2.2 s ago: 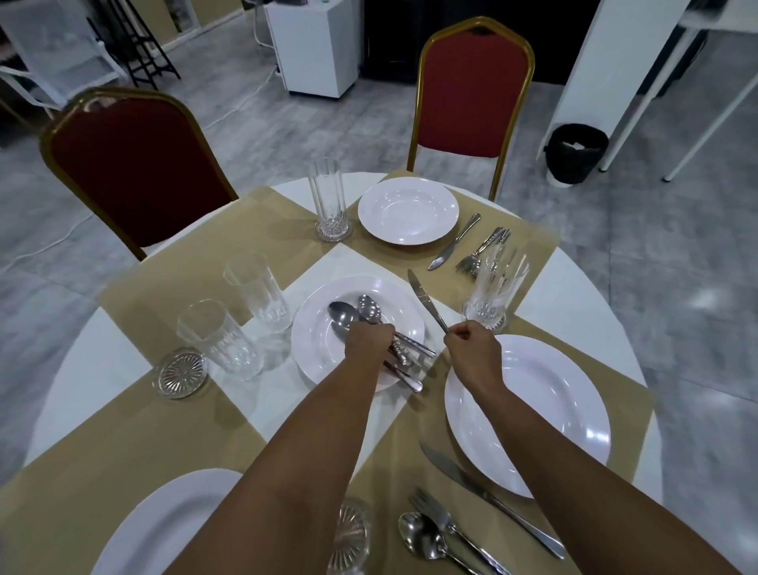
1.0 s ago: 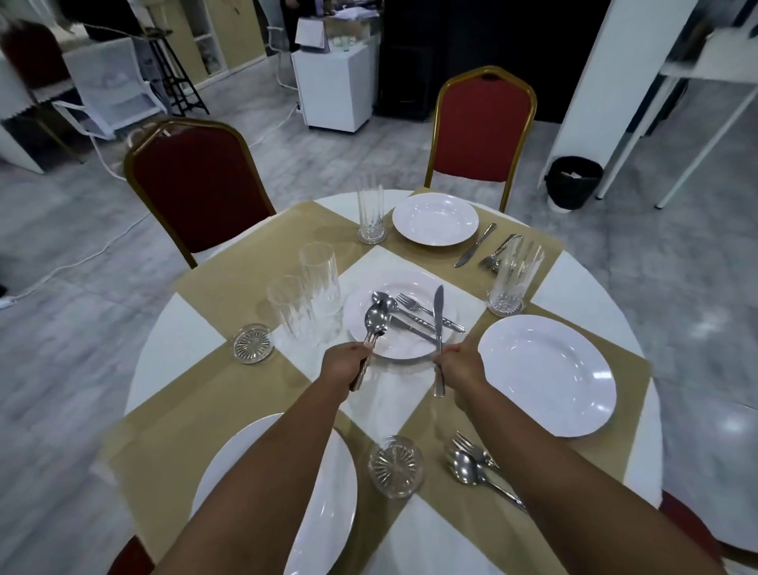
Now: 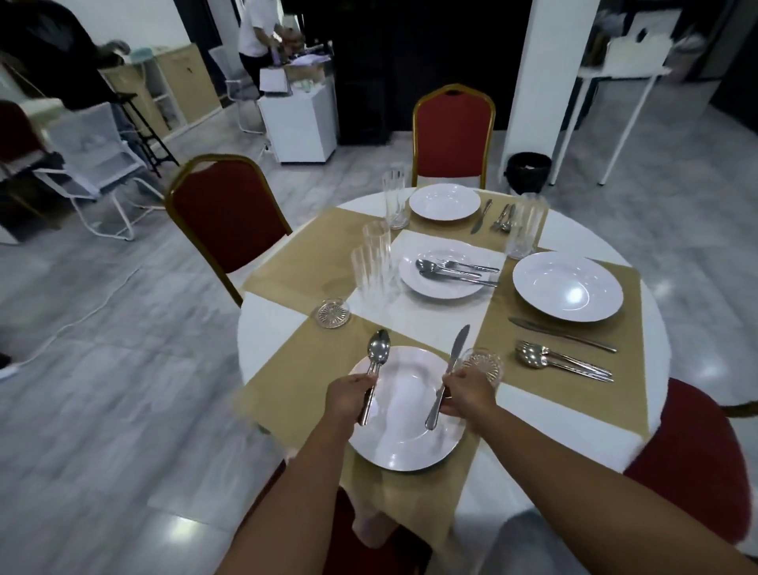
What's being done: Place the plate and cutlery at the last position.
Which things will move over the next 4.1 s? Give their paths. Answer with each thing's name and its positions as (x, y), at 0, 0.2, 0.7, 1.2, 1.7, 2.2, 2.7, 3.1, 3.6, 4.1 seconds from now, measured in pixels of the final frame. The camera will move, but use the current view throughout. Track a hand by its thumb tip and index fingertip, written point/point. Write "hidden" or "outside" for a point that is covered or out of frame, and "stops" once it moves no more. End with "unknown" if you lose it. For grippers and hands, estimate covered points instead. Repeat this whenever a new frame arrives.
silver table knife: (449, 373) (435, 389) (369, 392) (331, 374) (330, 377) (330, 373) (343, 378) stops
silver spoon: (372, 373) (354, 386) (303, 401) (281, 374) (276, 381) (277, 381) (277, 381) (277, 380) stops
left hand: (376, 377)/(377, 380) (360, 391)/(360, 392) (309, 406)/(308, 409) (282, 377)/(287, 381) (274, 381)/(276, 383) stops
right hand: (444, 380)/(441, 384) (432, 397)/(431, 400) (365, 400)/(365, 402) (324, 377)/(322, 375) (320, 380)/(333, 362) (296, 401)/(316, 382) (308, 406)/(330, 381) (312, 411)/(335, 383) (312, 410)/(334, 382) (306, 397)/(324, 382)

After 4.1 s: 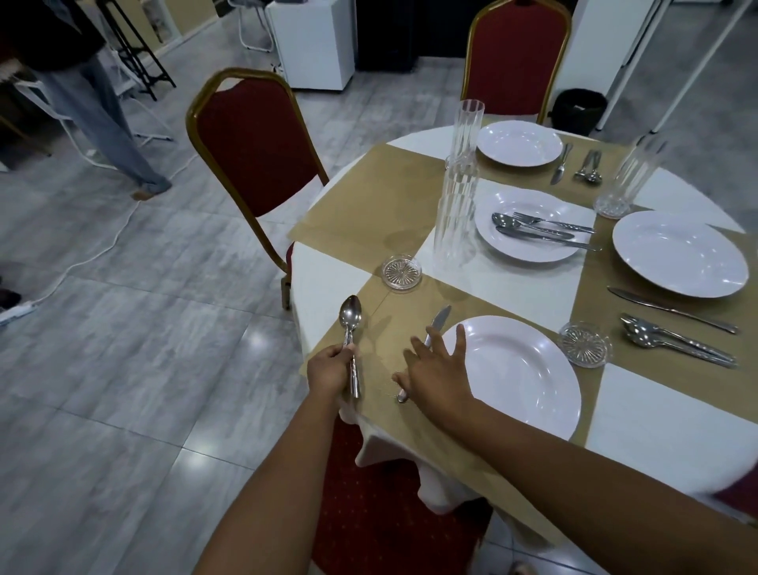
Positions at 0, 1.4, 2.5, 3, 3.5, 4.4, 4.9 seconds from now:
silver spoon: (351, 341) (386, 323) (382, 334) stops
left hand: (354, 346)/(352, 349) (379, 327)/(382, 325) (372, 357)/(368, 355) (373, 357)/(369, 355) (372, 357)/(370, 354) (361, 323)/(357, 312) (362, 325)/(349, 306)
right hand: (395, 371)/(409, 354) (386, 359)/(385, 368) (386, 356)/(383, 361) (386, 360)/(383, 367) (383, 360)/(382, 365) (419, 307)/(417, 313) (430, 247)/(472, 233)

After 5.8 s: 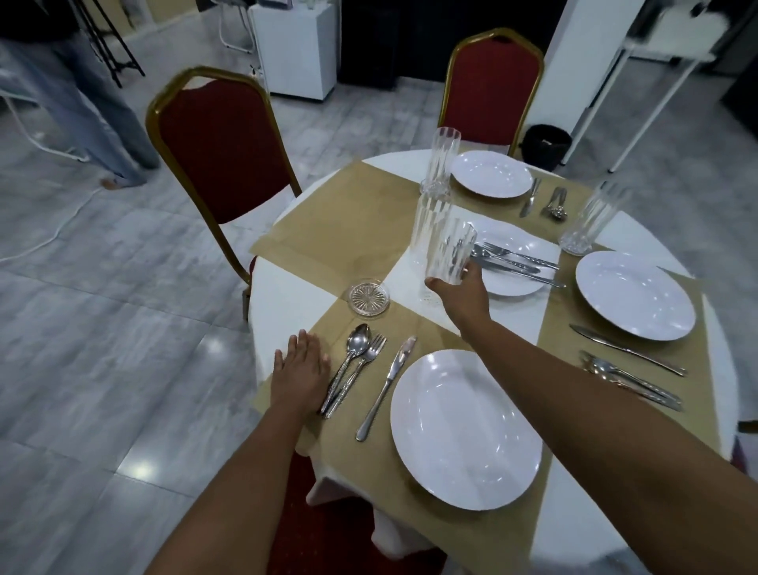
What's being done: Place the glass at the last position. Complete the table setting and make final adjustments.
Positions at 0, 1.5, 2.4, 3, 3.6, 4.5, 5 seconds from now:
tall clear glass: (448, 258) (565, 354) (548, 353) (542, 349) (542, 349) (542, 349) hidden
left hand: (323, 355)/(311, 332) (590, 486)/(561, 454) (593, 490)/(549, 457) (602, 489)/(551, 439) outside/(538, 521) outside unknown
right hand: (429, 279)/(456, 264) (580, 385)/(580, 351) (571, 385)/(577, 351) (597, 403)/(602, 365) (626, 571)/(601, 514) outside outside

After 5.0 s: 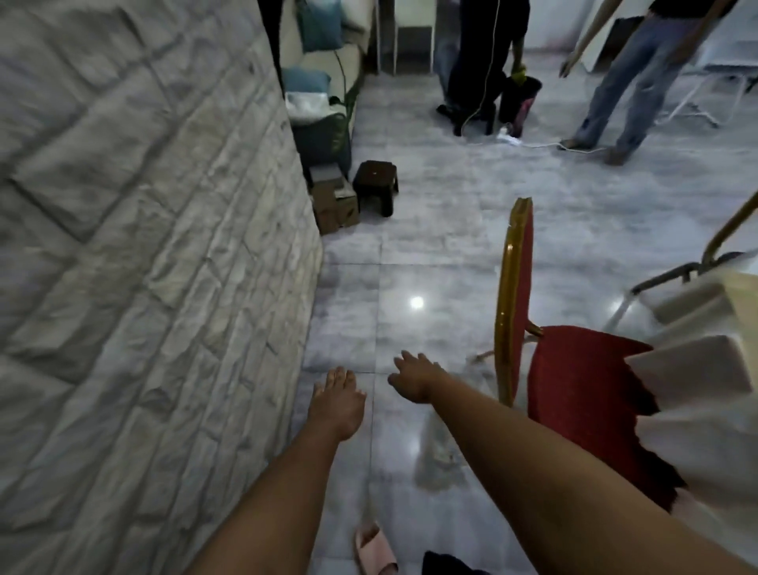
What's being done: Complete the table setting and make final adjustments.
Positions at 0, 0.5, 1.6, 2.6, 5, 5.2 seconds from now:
left hand: (361, 387)/(346, 368) (350, 274)/(341, 263) (443, 142)/(442, 139) (661, 137)/(669, 141) outside outside
right hand: (390, 373)/(397, 356) (371, 277)/(379, 270) (468, 157)/(479, 162) (659, 162)/(665, 177) outside outside

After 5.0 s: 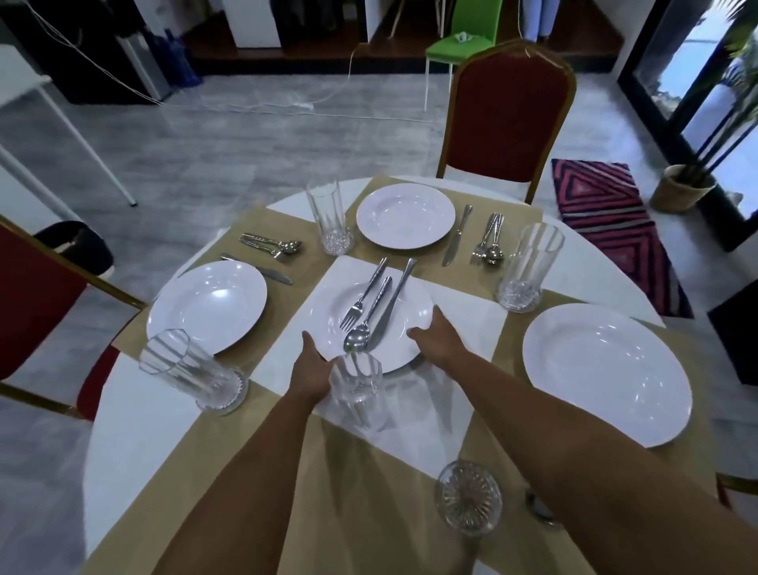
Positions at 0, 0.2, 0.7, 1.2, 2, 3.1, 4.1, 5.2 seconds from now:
white plate: (370, 320) (372, 319) (360, 262) (257, 392) outside outside outside outside
silver table knife: (392, 302) (392, 302) (392, 302) (392, 302) (392, 302) (392, 302) (392, 302) (379, 491)
left hand: (329, 341)/(317, 338) (341, 346)/(317, 332) (321, 306)/(309, 267) (223, 438)/(208, 379) outside outside outside outside/(222, 569)
right hand: (406, 331)/(426, 310) (406, 342)/(423, 315) (399, 279)/(421, 253) (337, 392)/(373, 343) outside outside outside (365, 565)/(353, 529)

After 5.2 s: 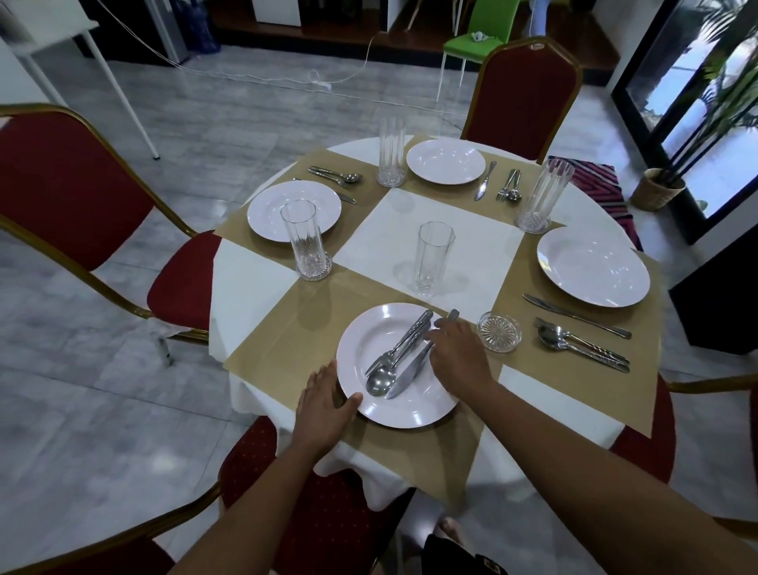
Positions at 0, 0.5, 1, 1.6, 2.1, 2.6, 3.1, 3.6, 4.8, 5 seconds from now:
silver table knife: (422, 354) (436, 367) (474, 342) (478, 341) (469, 348) (466, 365) (455, 369) (428, 373) (355, 339) (329, 329)
silver spoon and fork: (398, 353) (398, 353) (398, 353) (399, 352) (398, 370) (402, 374) (401, 369) (383, 368) (298, 339) (276, 334)
left hand: (360, 390)/(336, 357) (364, 394)/(354, 370) (413, 357)/(427, 373) (404, 334)/(410, 338) (409, 352)/(412, 367) (414, 357)/(406, 386) (414, 365)/(408, 381) (393, 367)/(390, 371) (300, 336)/(304, 341) (275, 330)/(278, 338)
right hand: (438, 349)/(427, 335) (451, 356)/(439, 358) (480, 345)/(469, 344) (476, 342)/(471, 338) (464, 348)/(461, 344) (462, 364)/(457, 361) (446, 370)/(450, 367) (423, 375)/(424, 371) (362, 340)/(355, 340) (338, 334)/(330, 330)

